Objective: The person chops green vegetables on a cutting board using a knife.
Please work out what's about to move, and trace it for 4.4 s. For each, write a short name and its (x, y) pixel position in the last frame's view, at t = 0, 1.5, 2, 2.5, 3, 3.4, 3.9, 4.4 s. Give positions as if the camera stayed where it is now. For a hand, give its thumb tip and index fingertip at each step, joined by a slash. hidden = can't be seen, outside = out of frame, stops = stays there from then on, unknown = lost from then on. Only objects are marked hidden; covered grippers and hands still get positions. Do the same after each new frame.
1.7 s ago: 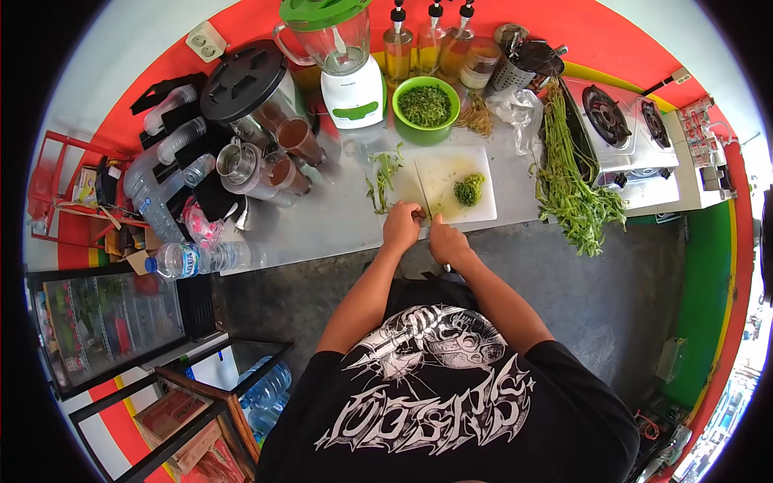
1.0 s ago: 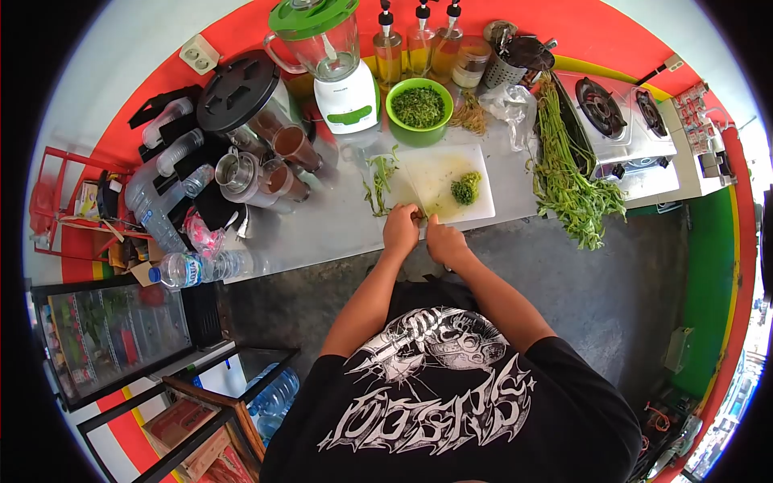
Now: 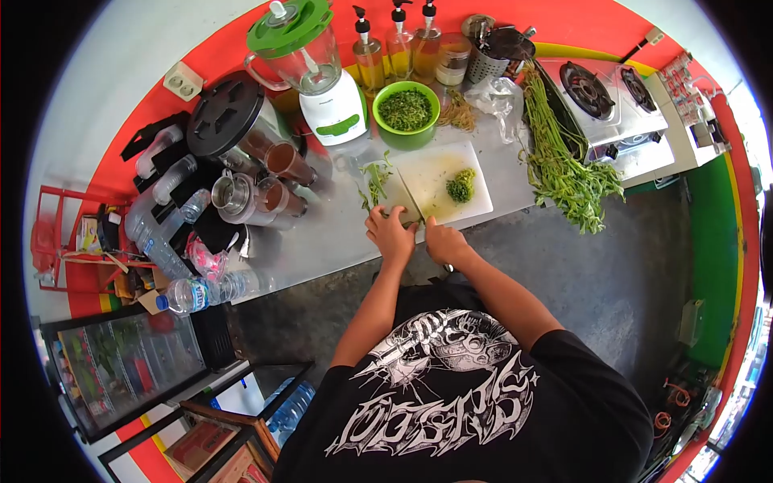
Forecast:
kitchen knife: (419, 211) (415, 211) (447, 195) (437, 197) (427, 211) (424, 208) stops
small bunch of green stems: (408, 223) (411, 227) (417, 218) (420, 214) stops
left hand: (413, 225)/(403, 213) (415, 228)/(414, 223) (421, 221)/(420, 217) (424, 219)/(420, 211) (425, 218)/(424, 217) stops
right hand: (434, 245)/(436, 231) (425, 245)/(432, 231) (459, 229)/(464, 217) (446, 230)/(450, 213) (444, 238)/(446, 227) stops

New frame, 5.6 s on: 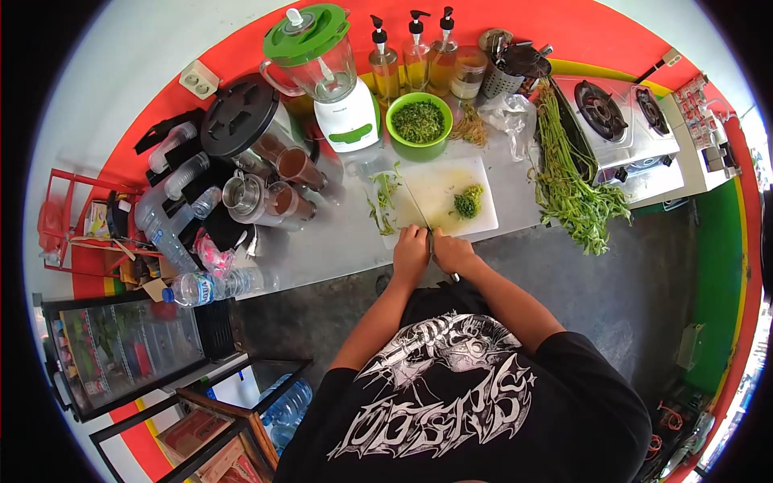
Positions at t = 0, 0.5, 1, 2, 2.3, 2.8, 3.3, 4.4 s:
kitchen knife: (423, 219) (424, 219) (424, 224) (422, 223) (421, 223) (420, 221) (422, 215) (462, 208)
left hand: (425, 237)/(425, 236) (420, 233)/(422, 230) (419, 233)/(420, 230) (420, 234)/(419, 233) (420, 235)/(419, 235) (419, 236)/(418, 232) (415, 237)/(414, 234) (388, 246)/(379, 234)
right hand: (437, 256)/(444, 241) (438, 255)/(443, 239) (437, 254)/(439, 238) (433, 255)/(436, 240) (431, 256)/(436, 241) (425, 256)/(434, 239) (427, 248)/(435, 235) (474, 239)/(479, 224)

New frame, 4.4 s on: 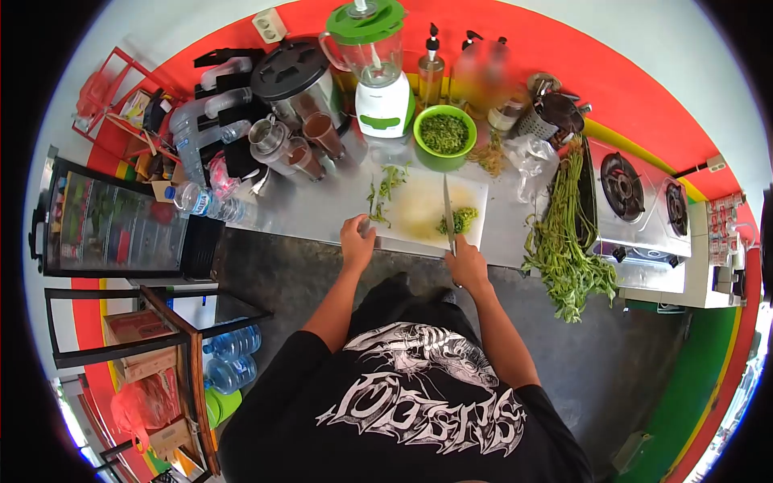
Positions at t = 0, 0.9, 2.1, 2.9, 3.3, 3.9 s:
kitchen knife: (449, 223) (431, 219) (440, 226) (432, 230) (436, 226) (431, 231)
left hand: (372, 230)/(367, 217) (367, 202)/(366, 199) (396, 243)/(410, 233) (408, 221)/(414, 216) (411, 236)/(415, 230) (413, 231)/(415, 227)
right hand: (449, 255)/(459, 244) (426, 253)/(437, 243) (432, 255)/(444, 247) (427, 260)/(438, 252) (428, 255)/(441, 252) (426, 261)/(439, 258)

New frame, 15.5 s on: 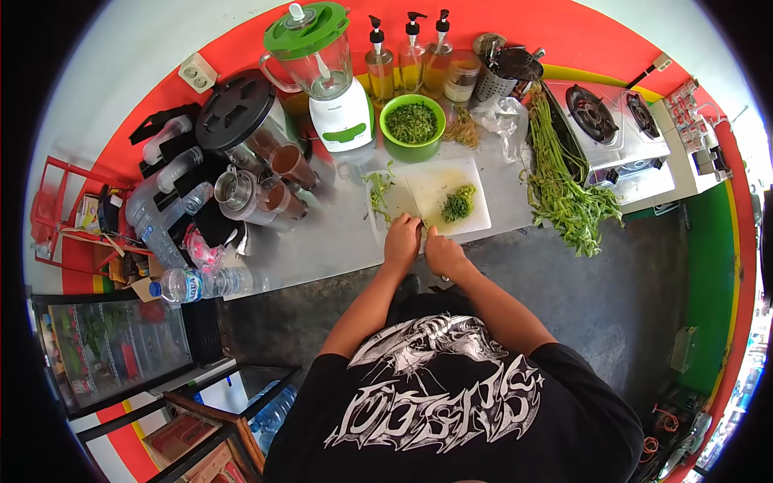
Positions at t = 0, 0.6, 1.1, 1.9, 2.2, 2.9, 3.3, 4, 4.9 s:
kitchen knife: (422, 220) (420, 219) (420, 221) (413, 224) (427, 219) (446, 212) (427, 221) (417, 220) (415, 217)
leafy green sprigs: (379, 204) (379, 204) (379, 204) (379, 204) (379, 204) (390, 225) (405, 226) (412, 219) (413, 224)
left hand: (419, 227)/(418, 227) (417, 229)/(418, 227) (415, 231)/(417, 227) (397, 228)/(393, 218) (376, 233)/(374, 222) (393, 226)/(391, 223) (407, 227)/(405, 224) stops
right hand: (431, 251)/(436, 242) (431, 252)/(435, 242) (432, 256)/(436, 241) (426, 253)/(432, 240) (439, 255)/(445, 240) (448, 247)/(457, 233) (433, 255)/(441, 241) (428, 254)/(431, 242) (424, 248)/(428, 237)

